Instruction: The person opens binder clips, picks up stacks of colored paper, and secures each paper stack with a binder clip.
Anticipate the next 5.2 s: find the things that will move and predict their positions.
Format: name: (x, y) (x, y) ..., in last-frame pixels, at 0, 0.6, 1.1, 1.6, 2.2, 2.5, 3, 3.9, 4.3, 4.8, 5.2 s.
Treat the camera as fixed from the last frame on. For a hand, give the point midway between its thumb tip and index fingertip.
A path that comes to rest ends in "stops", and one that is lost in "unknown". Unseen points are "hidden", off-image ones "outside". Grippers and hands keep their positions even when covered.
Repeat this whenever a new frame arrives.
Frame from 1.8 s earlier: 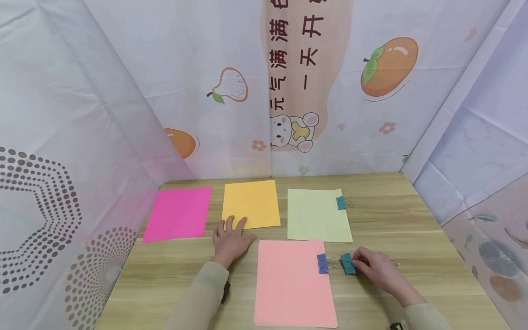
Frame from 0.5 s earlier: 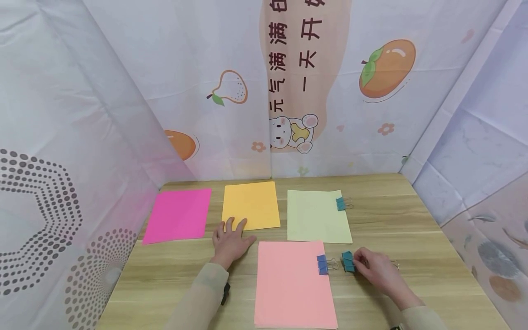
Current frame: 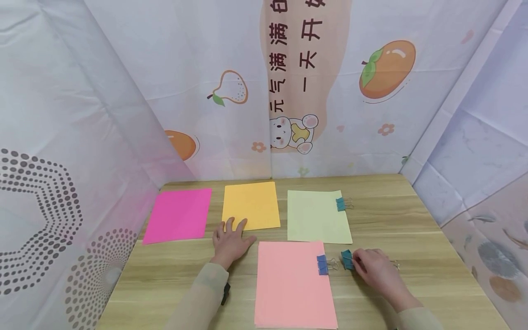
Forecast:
right hand: (355, 264) (355, 269) (355, 273) (352, 275) (354, 278) (353, 272) (351, 271) (353, 273) stops

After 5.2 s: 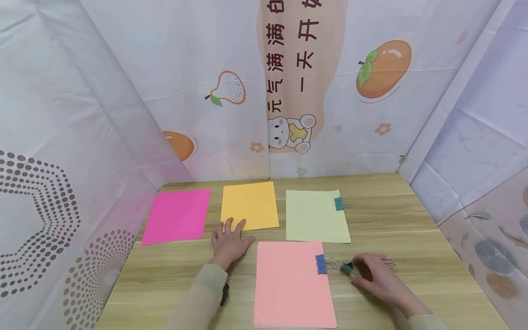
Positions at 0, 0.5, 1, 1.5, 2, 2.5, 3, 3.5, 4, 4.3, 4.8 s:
teal binder clip: (347, 268) (345, 267) (345, 263) (345, 259) (347, 256) (344, 255) (344, 255) (343, 256) (341, 254) (343, 254) (345, 247)
left hand: (246, 230) (247, 230) (246, 230) (246, 231) (246, 230) (238, 219) (232, 217) (231, 220) stops
right hand: (352, 273) (351, 273) (352, 269) (352, 265) (354, 264) (353, 263) (352, 262) (352, 262) (350, 261) (353, 261) (354, 255)

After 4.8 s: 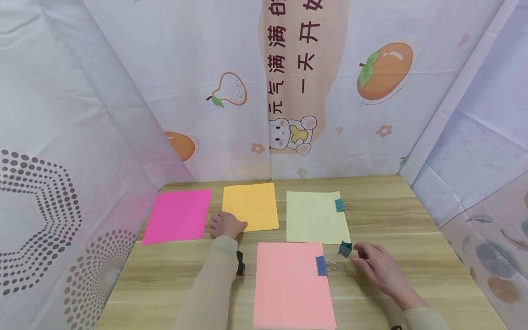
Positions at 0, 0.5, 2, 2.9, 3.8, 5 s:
teal binder clip: (346, 248) (343, 244) (339, 244) (337, 242) (334, 237) (329, 224)
yellow-orange paper stack: (250, 207) (254, 205) (254, 210) (253, 208) (248, 200) (274, 205)
left hand: (231, 222) (234, 223) (225, 221) (224, 220) (217, 213) (241, 217)
right hand: (355, 256) (351, 252) (348, 252) (345, 248) (342, 244) (337, 231)

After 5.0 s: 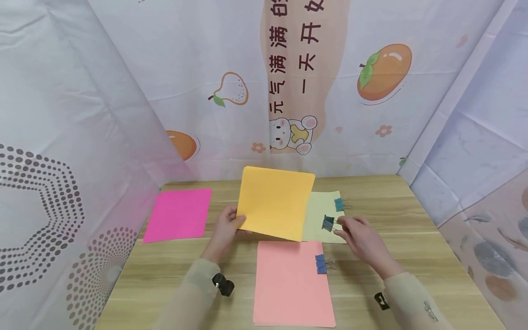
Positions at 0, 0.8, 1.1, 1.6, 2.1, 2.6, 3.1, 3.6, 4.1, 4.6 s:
teal binder clip: (328, 223) (326, 218) (326, 217) (326, 218) (323, 219) (321, 220) (321, 218) (319, 216) (309, 205) (293, 198)
yellow-orange paper stack: (275, 204) (284, 212) (284, 215) (285, 219) (287, 220) (288, 219) (289, 217) (287, 215) (278, 207) (266, 202)
left hand: (241, 215) (249, 221) (249, 222) (250, 224) (252, 225) (254, 226) (255, 226) (253, 225) (248, 222) (238, 221)
right hand: (337, 230) (335, 225) (335, 225) (334, 226) (332, 225) (330, 226) (328, 227) (327, 221) (328, 224) (339, 233)

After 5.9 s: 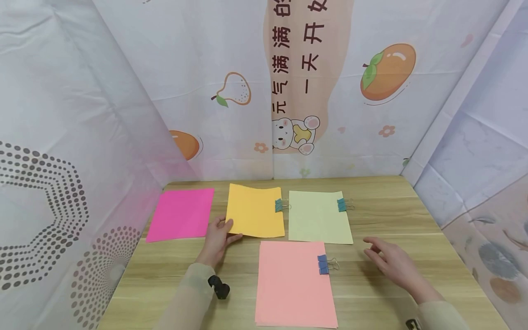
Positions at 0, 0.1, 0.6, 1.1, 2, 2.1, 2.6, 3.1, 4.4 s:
left hand: (227, 220) (227, 219) (225, 225) (230, 237) (233, 250) stops
right hand: (365, 248) (366, 249) (373, 249) (380, 252) (386, 259) (385, 260) (385, 263) (384, 262) (387, 268)

